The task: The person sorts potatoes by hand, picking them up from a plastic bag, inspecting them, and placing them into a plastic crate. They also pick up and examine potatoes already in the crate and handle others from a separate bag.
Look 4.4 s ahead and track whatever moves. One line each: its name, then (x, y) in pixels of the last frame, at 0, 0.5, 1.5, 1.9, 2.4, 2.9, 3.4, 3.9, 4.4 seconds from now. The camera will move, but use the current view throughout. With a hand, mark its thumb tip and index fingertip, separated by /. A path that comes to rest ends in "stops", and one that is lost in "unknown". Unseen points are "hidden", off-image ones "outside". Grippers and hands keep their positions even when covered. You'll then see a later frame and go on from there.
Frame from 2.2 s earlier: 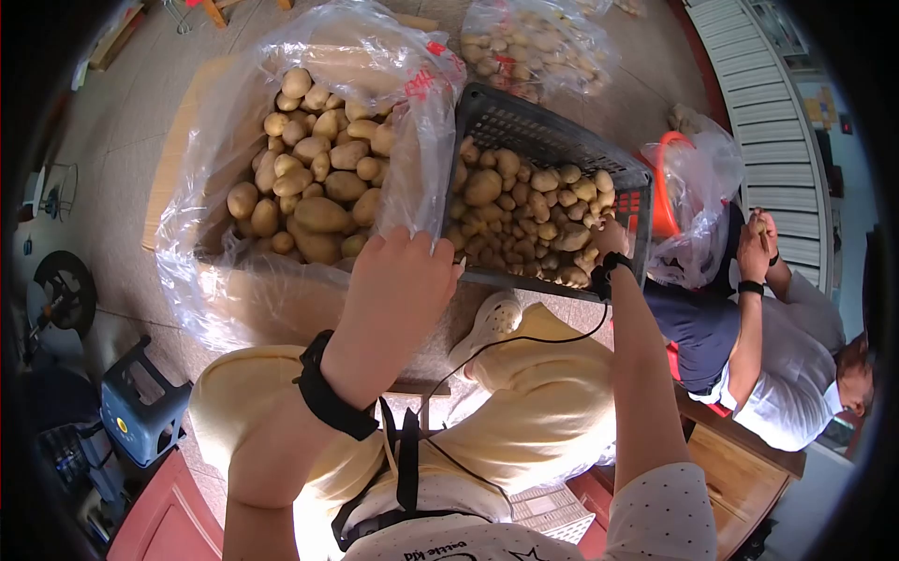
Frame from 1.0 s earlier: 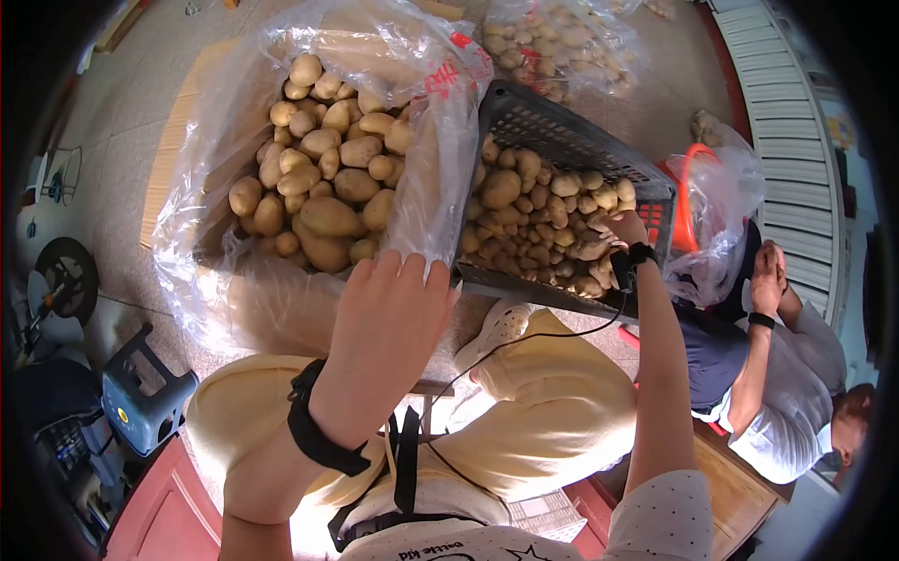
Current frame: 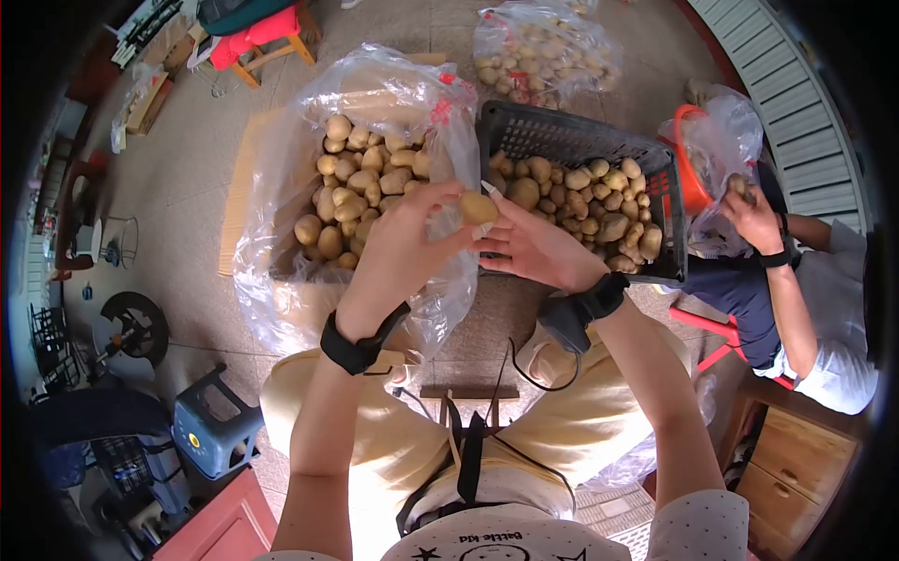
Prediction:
small round yellow potato: (478, 209) (476, 204) (477, 214) (479, 214) (472, 224) (420, 248) hidden hidden hidden
left hand: (473, 233)/(459, 194) (493, 229)/(476, 208) (477, 237)/(458, 204) (481, 233)/(470, 201) (482, 241)/(461, 211) (430, 260)/(407, 246) (415, 265)/(406, 250) (442, 262)/(431, 246) (445, 258)/(432, 249)
right hand: (499, 197)/(469, 219) (505, 198)/(474, 229) (503, 209)/(482, 215) (502, 209)/(477, 218) (492, 225)/(467, 235) (500, 211)/(480, 215) (500, 217)/(478, 223) (510, 224)/(499, 224) (571, 207)/(576, 210)

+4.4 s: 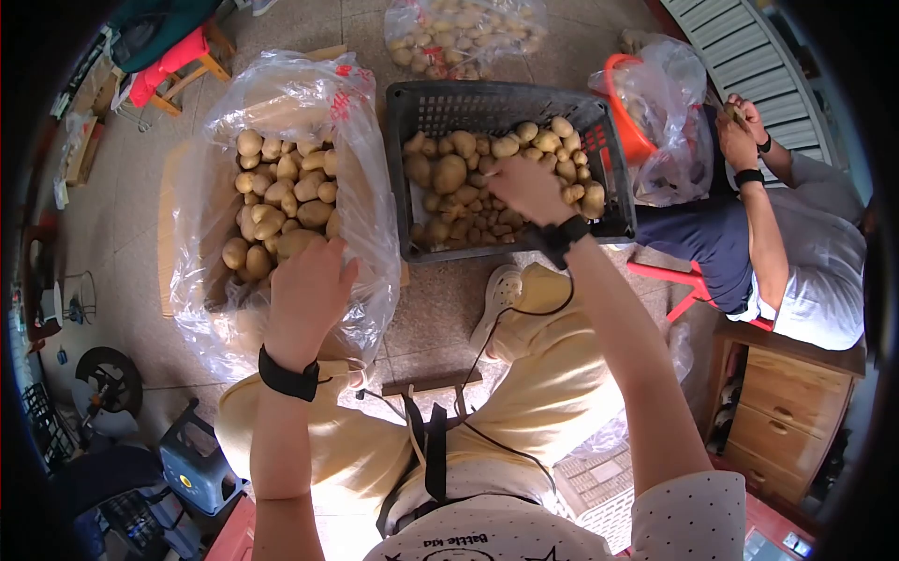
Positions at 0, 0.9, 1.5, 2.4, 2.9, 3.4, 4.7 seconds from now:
medium oval tan potato: hidden hidden (571, 213) (426, 210) (398, 232) (378, 230) (399, 202)
left hand: (351, 264)/(337, 257) (353, 255)/(341, 242) (346, 253)/(336, 243) (381, 273)/(343, 193) (375, 279)/(364, 210) (375, 260)/(342, 229) (356, 229)/(321, 194)
right hand: (489, 180)/(497, 182) (560, 218)/(578, 192) (559, 214)/(573, 196) (413, 184)/(395, 239) (393, 208)/(361, 240) (393, 210)/(382, 246) (399, 199)/(375, 211)

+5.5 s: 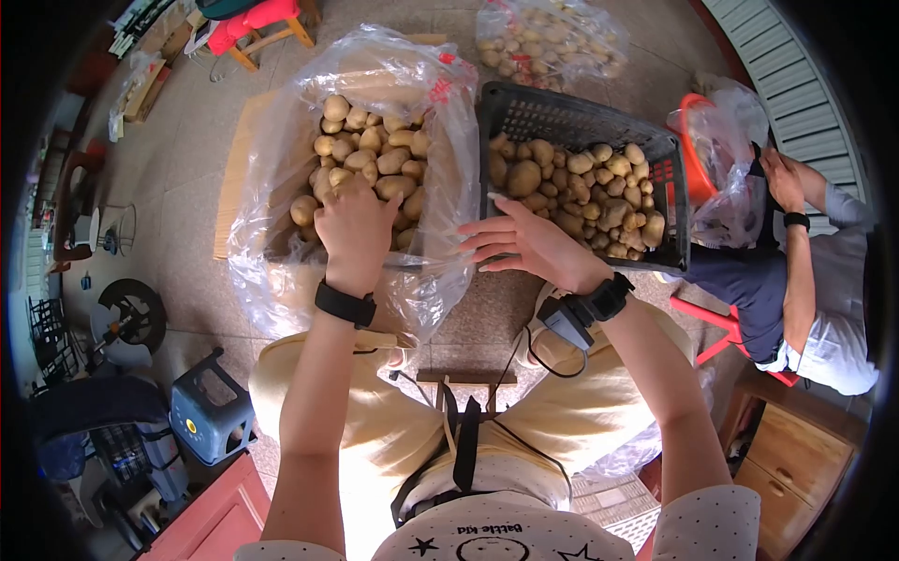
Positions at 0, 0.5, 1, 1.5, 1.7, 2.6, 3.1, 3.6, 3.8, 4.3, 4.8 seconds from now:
large oblong brown potato: (614, 215) (614, 215) (614, 215) (614, 215) (557, 219) (554, 207) (544, 186) (540, 196) (523, 206) (526, 210) (512, 193)
left hand: (392, 192)/(364, 190) (440, 218)/(423, 202) (510, 222)/(525, 171) (506, 247)/(483, 188) (491, 243)/(469, 188) (471, 289)/(458, 225) (462, 253)/(500, 201) (477, 189)/(483, 141) (480, 216)/(478, 157) (491, 251)/(496, 186) (485, 218)/(462, 191)
right hand: (503, 194)/(462, 236) (537, 201)/(538, 230) (579, 210)/(580, 206) (576, 231)/(571, 205) (570, 232)/(563, 208) (564, 217)/(561, 206) (555, 175)/(554, 171) (536, 173)/(501, 190) (517, 186)/(483, 207) (508, 201)/(476, 199) (511, 193)/(478, 227)

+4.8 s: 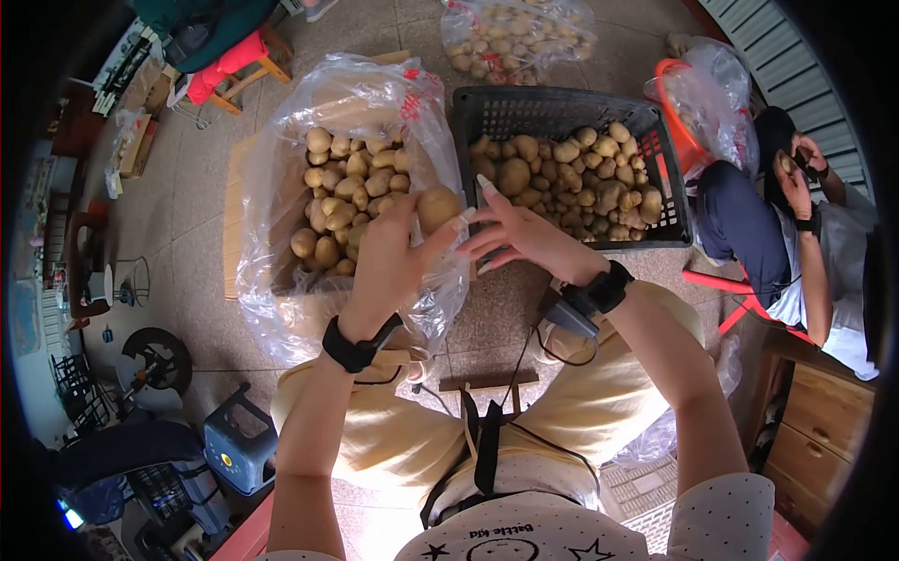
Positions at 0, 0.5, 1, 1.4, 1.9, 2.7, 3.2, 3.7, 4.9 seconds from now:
large oblong brown potato: (438, 212) (438, 220) (450, 233) (465, 205) (471, 210) (387, 190) hidden hidden (361, 157)
left hand: (459, 228)/(435, 206) (422, 190)/(442, 221) (438, 202)/(459, 227) (421, 197)/(444, 236) (463, 254)/(455, 174) (396, 192)/(384, 188) (411, 204)/(412, 198) (433, 222)/(429, 208) (439, 263)/(432, 241)
right hand: (483, 198)/(460, 237) (475, 217)/(467, 180) (459, 282)/(450, 194) (466, 218)/(454, 204) (495, 183)/(453, 225) (483, 198)/(454, 245) (479, 207)/(457, 236) (506, 184)/(500, 222) (489, 266)/(497, 261)

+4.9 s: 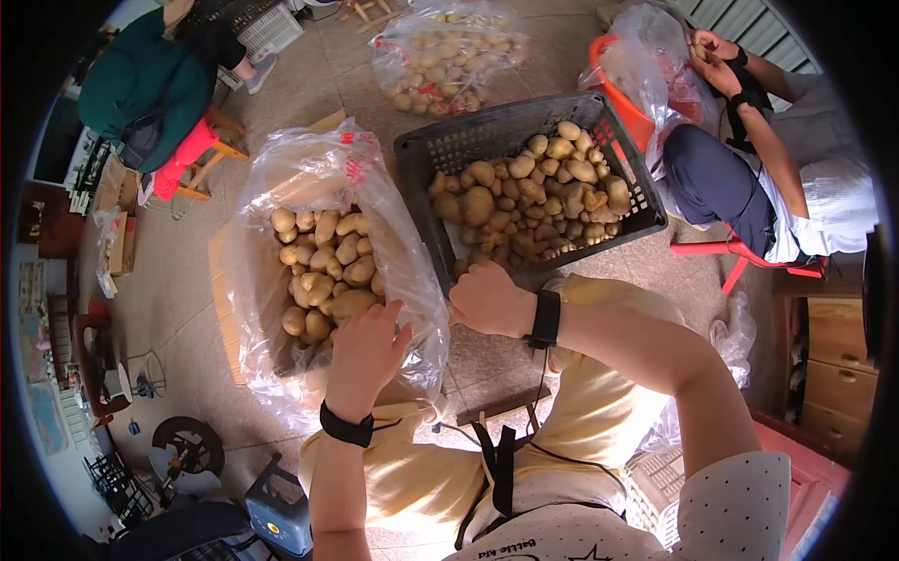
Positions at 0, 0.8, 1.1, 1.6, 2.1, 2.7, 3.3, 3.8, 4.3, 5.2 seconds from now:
small oval light brown potato: hidden hidden hidden hidden (547, 230) (505, 210) (428, 258) (415, 255) (385, 255) (402, 266)
left hand: (408, 327)/(397, 307) (420, 322)/(410, 307) (415, 316)/(406, 297) (416, 309)/(407, 291) (411, 310)/(402, 292) (405, 315)/(395, 296) (416, 299)/(391, 259) (418, 288)/(401, 241) (378, 262)/(396, 253) (378, 260)/(408, 269)
right hand: (461, 313)/(468, 306) (528, 223)/(536, 220) (546, 224)/(552, 217) (545, 231)/(552, 226) (541, 235)/(551, 236) (509, 228)/(516, 214) (431, 253)/(441, 257) (426, 239)/(424, 261) (433, 213)/(428, 255) (425, 284)/(393, 248)

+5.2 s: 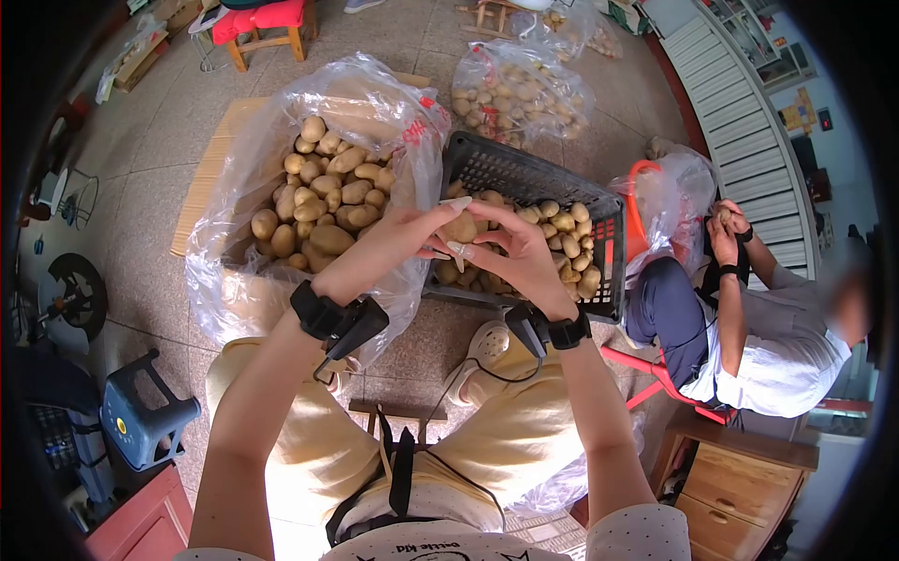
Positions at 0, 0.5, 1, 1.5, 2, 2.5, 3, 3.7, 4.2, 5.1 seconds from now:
small oval light brown potato: (461, 224) (477, 213) (475, 214) (435, 221) hidden hidden hidden hidden hidden hidden
left hand: (456, 206)/(455, 230) (449, 201)/(446, 241) (463, 236)/(448, 195) (446, 238)/(419, 227) (356, 235)/(344, 220) (391, 242)/(379, 234) (395, 248)/(382, 236) stops
right hand: (469, 250)/(464, 206) (491, 219)/(466, 214) (503, 207)/(465, 219) (479, 217)/(452, 247) (467, 245)/(450, 255) (456, 264)/(448, 286) (454, 273)/(450, 285) (535, 237)/(537, 236) (580, 275)/(584, 255) (576, 274)/(592, 266)

